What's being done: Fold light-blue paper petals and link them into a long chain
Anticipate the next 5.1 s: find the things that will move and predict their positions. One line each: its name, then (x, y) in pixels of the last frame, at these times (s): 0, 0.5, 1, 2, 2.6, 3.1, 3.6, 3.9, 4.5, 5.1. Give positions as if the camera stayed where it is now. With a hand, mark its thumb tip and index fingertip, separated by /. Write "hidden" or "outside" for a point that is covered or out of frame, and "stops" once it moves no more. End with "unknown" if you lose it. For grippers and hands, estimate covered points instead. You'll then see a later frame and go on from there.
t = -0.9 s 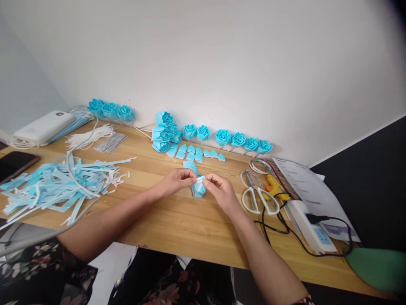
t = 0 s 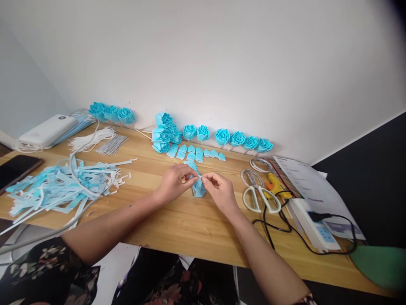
left hand: (198, 178)/(197, 180) (197, 179)/(196, 179) (196, 178)/(198, 180) (198, 181)/(195, 184) (196, 173)/(193, 177) (198, 179)/(197, 179) (196, 179)/(196, 182) (176, 159)/(177, 163) (109, 169)/(112, 164) (203, 169)/(200, 175)
right hand: (204, 179)/(201, 180) (203, 180)/(198, 182) (203, 181)/(198, 182) (201, 182)/(200, 186) (205, 179)/(204, 183) (204, 182)/(202, 185) (204, 183)/(201, 186) (211, 174)/(211, 179) stops

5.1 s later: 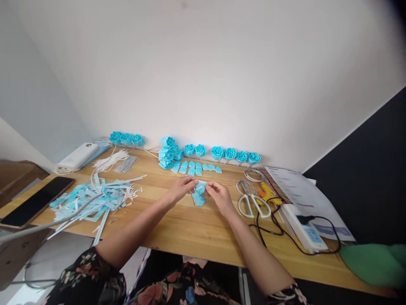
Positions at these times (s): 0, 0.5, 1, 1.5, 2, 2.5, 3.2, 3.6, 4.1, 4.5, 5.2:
left hand: (200, 181)/(199, 186) (200, 179)/(198, 185) (202, 185)/(202, 186) (200, 184)/(201, 187) (201, 184)/(200, 187) (188, 177)/(188, 180) (143, 185)/(146, 175) (201, 186)/(200, 188) (202, 187)/(197, 190) (199, 184)/(196, 188) (198, 189)/(197, 189)

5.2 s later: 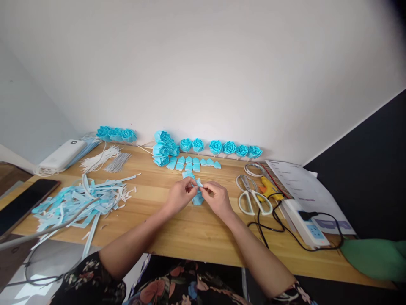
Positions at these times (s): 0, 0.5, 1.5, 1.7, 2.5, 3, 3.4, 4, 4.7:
light-blue paper petal: (199, 184) (200, 182) (201, 184) (200, 183) (200, 185) (200, 185) (206, 179) (203, 182) (206, 180)
left hand: (197, 187)/(196, 188) (196, 184)/(194, 183) (197, 186)/(193, 190) (196, 185)/(193, 190) (198, 187)/(196, 186) (196, 186)/(196, 188) (169, 173)/(169, 175) (113, 180)/(113, 175) (179, 174)/(180, 172)
right hand: (202, 188)/(200, 192) (202, 187)/(204, 193) (203, 187)/(203, 193) (202, 187)/(204, 194) (201, 189)/(200, 191) (201, 189)/(201, 192) (208, 182)/(207, 185) (207, 184)/(205, 186) (210, 181)/(207, 175)

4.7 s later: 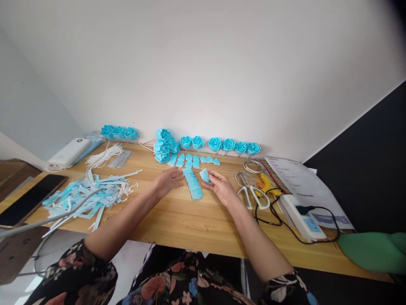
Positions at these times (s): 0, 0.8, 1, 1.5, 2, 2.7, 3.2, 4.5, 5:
light-blue paper petal: (204, 175) (202, 177) (201, 177) (204, 175) (201, 181) (194, 186) (196, 185) hidden hidden
chain of light-blue paper petals: (193, 184) (199, 187) (198, 187) (199, 181) (186, 167) (186, 167) (189, 169) (196, 171) (201, 172)
left hand: (179, 170)/(180, 168) (193, 179)/(191, 181) (197, 178)/(195, 176) (197, 176)/(195, 170) (188, 171)/(182, 159) (189, 172)/(183, 157) (192, 176)/(184, 158) (198, 180)/(192, 161) (199, 179)/(197, 186)
right hand: (209, 176)/(206, 171) (207, 177)/(204, 171) (207, 177)/(203, 170) (209, 175)/(206, 167) (206, 179)/(205, 177) (198, 185)/(198, 183) (200, 183)/(200, 181) (198, 183)/(200, 183) (202, 182)/(204, 183)

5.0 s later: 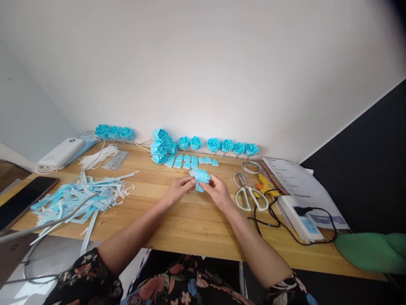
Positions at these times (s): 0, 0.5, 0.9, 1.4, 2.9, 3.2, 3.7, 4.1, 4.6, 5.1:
chain of light-blue paper petals: (200, 176) (200, 179) (198, 180) (200, 180) (199, 182) (199, 182) (199, 180) (199, 179) (198, 173) (191, 178)
left hand: (197, 181)/(195, 188) (197, 184)/(195, 187) (195, 183)/(193, 186) (197, 186)/(193, 189) (197, 187)/(193, 189) (197, 186)/(194, 189) (197, 185)/(194, 188) (196, 182)/(195, 186) (187, 170)/(193, 170) (187, 172)/(186, 167)
right hand: (201, 183)/(203, 184) (199, 184)/(201, 185) (202, 181)/(202, 187) (199, 185)/(200, 188) (202, 180)/(200, 184) (203, 179)/(201, 186) (199, 183)/(197, 185) (203, 180)/(204, 185) (205, 178)/(205, 186) (198, 186)/(201, 198)

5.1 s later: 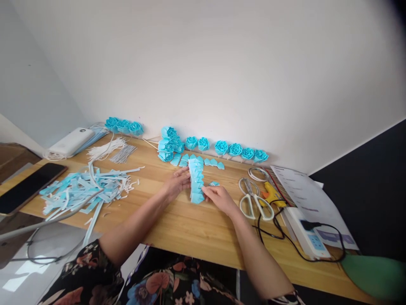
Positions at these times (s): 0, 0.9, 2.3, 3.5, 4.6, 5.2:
chain of light-blue paper petals: (197, 180) (201, 189) (201, 193) (204, 196) (203, 203) (204, 204)
left hand: (193, 173)/(192, 168) (200, 184)/(200, 176) (200, 181)/(198, 186) (202, 185)/(198, 191) (202, 189)/(198, 191) (202, 190)/(198, 191)
right hand: (203, 188)/(205, 200) (203, 187)/(212, 196) (204, 186)/(207, 194) (210, 181)/(209, 187) (209, 182)/(209, 190) (209, 181)/(213, 192)

